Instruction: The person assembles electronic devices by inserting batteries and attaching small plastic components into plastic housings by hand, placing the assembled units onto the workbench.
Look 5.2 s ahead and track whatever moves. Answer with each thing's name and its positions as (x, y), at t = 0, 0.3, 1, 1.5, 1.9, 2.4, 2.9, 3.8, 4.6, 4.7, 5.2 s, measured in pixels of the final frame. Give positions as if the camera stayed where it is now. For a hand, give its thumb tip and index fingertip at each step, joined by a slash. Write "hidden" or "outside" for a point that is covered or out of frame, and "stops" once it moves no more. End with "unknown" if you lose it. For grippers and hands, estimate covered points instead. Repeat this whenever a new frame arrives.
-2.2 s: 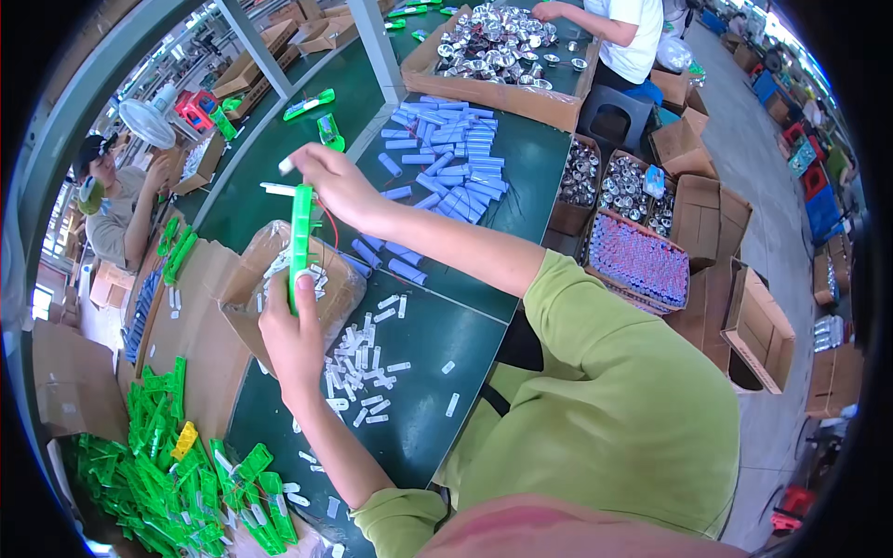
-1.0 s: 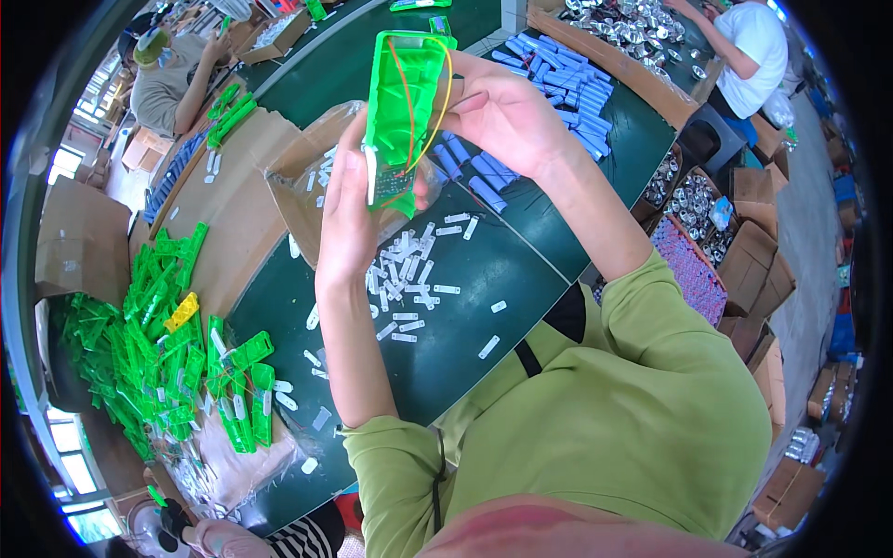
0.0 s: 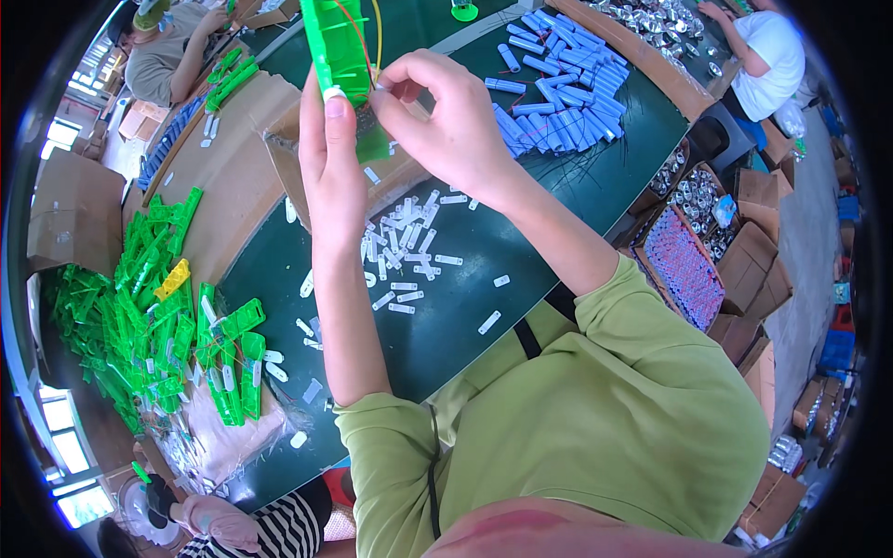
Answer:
green plastic housing with wires: (345, 63) (317, 75) (343, 67) (352, 75) (340, 93) (353, 98) (324, 102) (334, 92) (366, 93) (365, 98) (313, 110)
blue cylindrical battery: (505, 86) (505, 86) (505, 86) (505, 86) (505, 86) (505, 86) (491, 73) (503, 21) (372, 70) (370, 73) (299, 90)
left hand: (332, 97)/(331, 60) (304, 100)/(309, 72) (346, 99)/(333, 65) (349, 104)/(348, 84) (336, 106)/(342, 86) (356, 109)/(361, 92) (327, 115)/(331, 90) (339, 116)/(335, 84) (384, 113)/(365, 83) (381, 114)/(364, 84) (314, 116)/(317, 104)
right hand: (376, 105)/(387, 96) (398, 135)/(386, 123) (372, 92)/(384, 97) (377, 86)/(375, 91) (359, 123)/(370, 124) (443, 111)/(434, 90) (489, 78)/(487, 68) (498, 15)/(486, 0) (375, 62)/(369, 45) (377, 61)/(379, 25) (337, 47)/(334, 26)

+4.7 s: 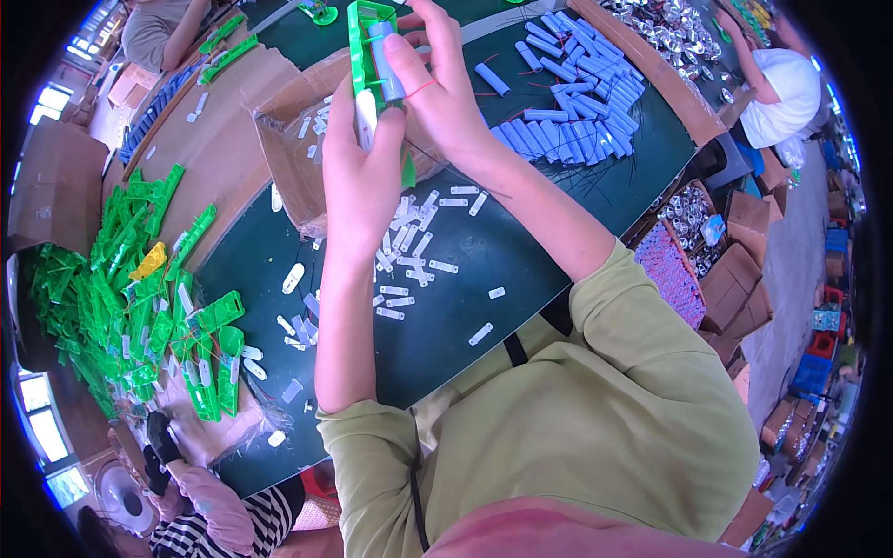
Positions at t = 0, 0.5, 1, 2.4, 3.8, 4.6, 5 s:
green plastic housing with wires: (375, 86) (313, 93) (132, 234) (148, 212) (170, 170) (185, 148) (226, 97)
blue cylindrical battery: (386, 60) (302, 69) (90, 218) (110, 197) (129, 143) (153, 122) (214, 76)
small white plastic cover: hidden hidden hidden hidden hidden (380, 117) (382, 37)
left hand: (393, 107)/(374, 71) (314, 101)/(318, 87) (104, 238)/(117, 205) (122, 210)/(139, 172) (156, 170)/(166, 143) (176, 153)/(186, 125) (231, 124)/(237, 92)
right hand: (395, 46)/(401, 6) (350, 26)/(347, 1) (379, 117)/(373, 117) (357, 149)/(354, 141) (404, 155)/(406, 144) (384, 113)/(376, 113) (398, 52)/(379, 35)

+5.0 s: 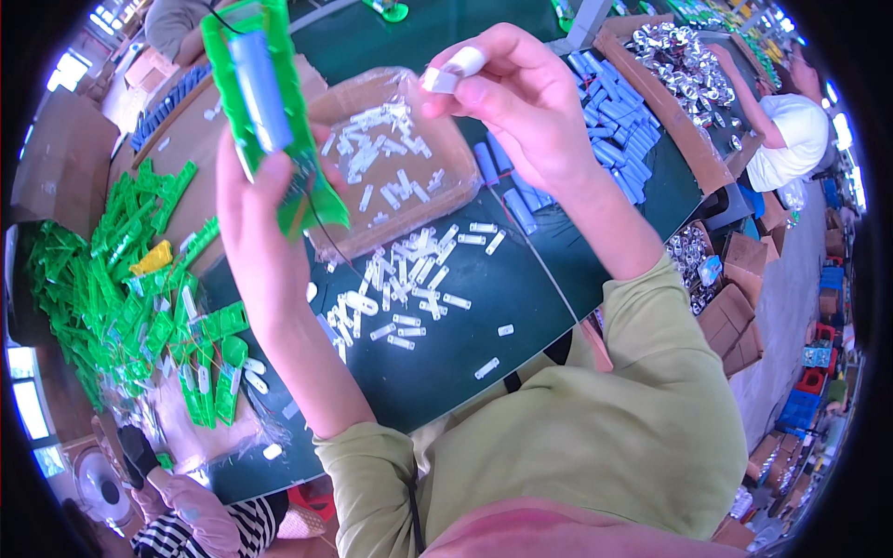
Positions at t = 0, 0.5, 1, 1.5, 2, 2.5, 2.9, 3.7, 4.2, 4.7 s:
green plastic housing with wires: (268, 114) (358, 109) (365, 112) (355, 116) (359, 127) (373, 138) (371, 131) (468, 40) stops
green plastic housing with wires: (218, 324) (218, 324) (218, 324) (218, 324) (218, 324) (218, 324) (218, 324) (214, 325) (174, 234) (262, 186)
blue cylindrical battery: (261, 92) (374, 113) (374, 101) (373, 106) (375, 110) (381, 111) (372, 100) (464, 35) stops
small white plastic cover: (441, 81) (431, 19) (440, 16) (391, 32) (375, 38) (381, 45) (358, 51) hidden hidden hidden
left hand: (274, 147)/(277, 109) (378, 179)/(349, 113) (382, 158)/(362, 109) (377, 153)/(345, 106) (372, 157)/(353, 110) (382, 160)/(379, 121) (372, 143)/(377, 119) (240, 332)/(228, 296) (189, 216)/(162, 206) (218, 203)/(274, 115)
right hand: (454, 100)/(438, 78) (458, 48)/outside (458, 16)/outside (404, 37)/(407, 42) (398, 52)/(400, 38) (397, 50)/(401, 24) (391, 86)/(381, 66) (447, 21)/(450, 16) (339, 137)/(293, 99) (375, 156)/(319, 222)

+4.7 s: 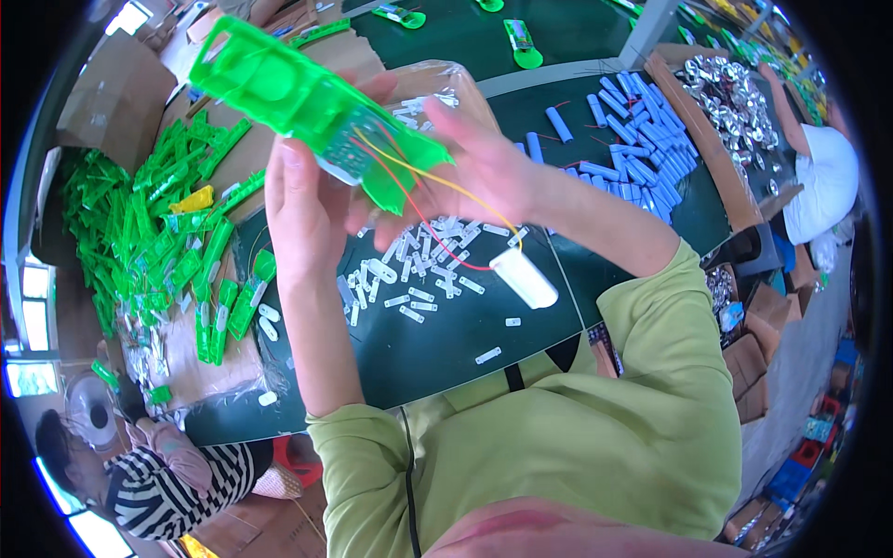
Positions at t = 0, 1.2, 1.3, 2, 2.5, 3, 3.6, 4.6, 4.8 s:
green plastic housing with wires: (314, 114) (436, 74) (439, 77) (452, 87) (419, 75) (394, 93) (419, 101) (447, 118) (453, 117)
blue cylindrical battery: (560, 124) (560, 124) (560, 124) (560, 124) (560, 124) (560, 124) (556, 121) (496, 108) (464, 104)
left hand: (273, 138)/(331, 81) (411, 123)/(412, 117) (415, 126)/(412, 121) (367, 113)/(402, 111) (393, 113)/(384, 78) (381, 114)/(377, 92) (392, 126)/(388, 94) (437, 147)/(427, 101) (450, 147)/(439, 104)
right hand: (410, 124)/(354, 175) (462, 48)/(439, 52) (464, 45)/(446, 54) (494, 17)/(414, 48) (419, 96)/(423, 99) (395, 142)/(406, 141) (550, 128)/(559, 117) (486, 102)/(488, 68) (446, 102)/(458, 75)

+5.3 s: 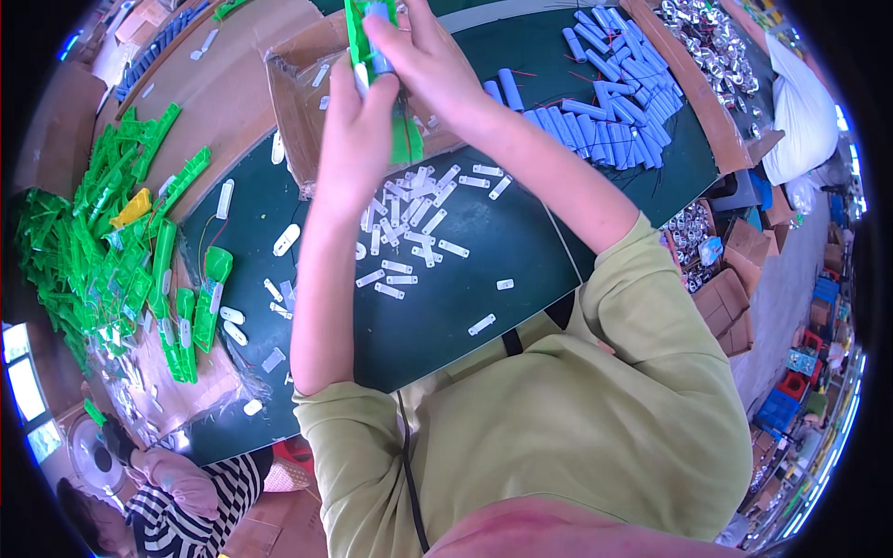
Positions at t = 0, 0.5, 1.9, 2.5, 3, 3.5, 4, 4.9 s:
green plastic housing with wires: (380, 67) (135, 176) (172, 142) (322, 54) (354, 67) (408, 41) hidden hidden
green plastic housing with wires: (211, 299) (211, 299) (211, 299) (211, 299) (211, 299) (211, 299) (212, 292) (331, 228)
blue cylindrical battery: (378, 33) (104, 139) (112, 138) (322, 14) (357, 21) (393, 6) hidden hidden
small white plastic cover: hidden hidden (312, 52) outside outside hidden hidden hidden
left hand: (383, 75)/(376, 53) (112, 171)/(131, 141) (154, 123)/(174, 95) (324, 88)/(310, 38) (349, 88)/(347, 46) (347, 102)/(340, 77) (223, 321)/(197, 292) (228, 261)/(274, 256)
right hand: (384, 14)/outside (387, 75)/(377, 67) (325, 50)/(324, 43) outside outside outside outside (331, 282)/(293, 250)

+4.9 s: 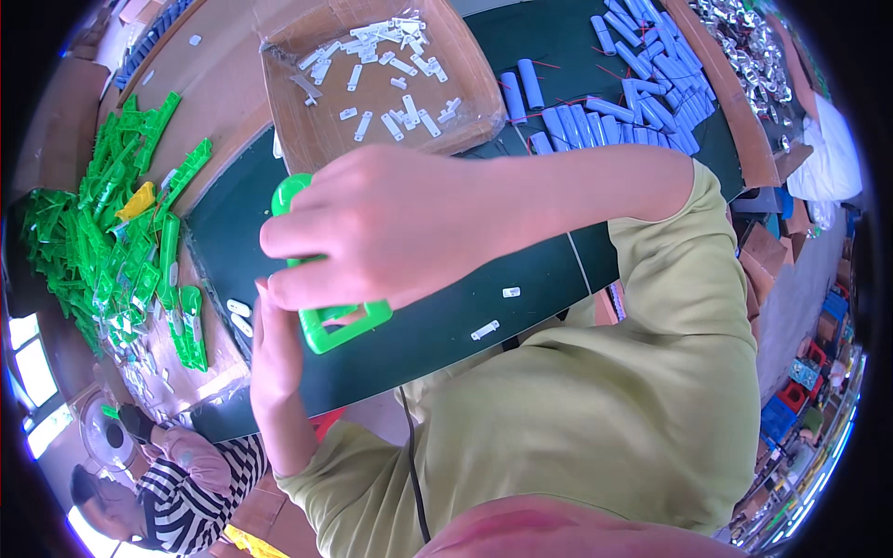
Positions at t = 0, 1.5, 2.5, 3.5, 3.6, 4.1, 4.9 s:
green plastic housing with wires: (324, 268) (267, 58) (368, 51) (297, 39) (306, 46) (274, 65) (222, 79)
left hand: (227, 280)/(274, 273) (240, 98)/(282, 82) (311, 85)/(390, 118) (286, 80)/(279, 58) (288, 80)/(289, 53) (255, 96)/(272, 71) (229, 114)/(224, 86)
right hand: (329, 312)/(287, 286) outside outside (329, 19)/(341, 35) (321, 39)/(334, 48) (311, 112)/(325, 103) (594, 26)/(605, 24)

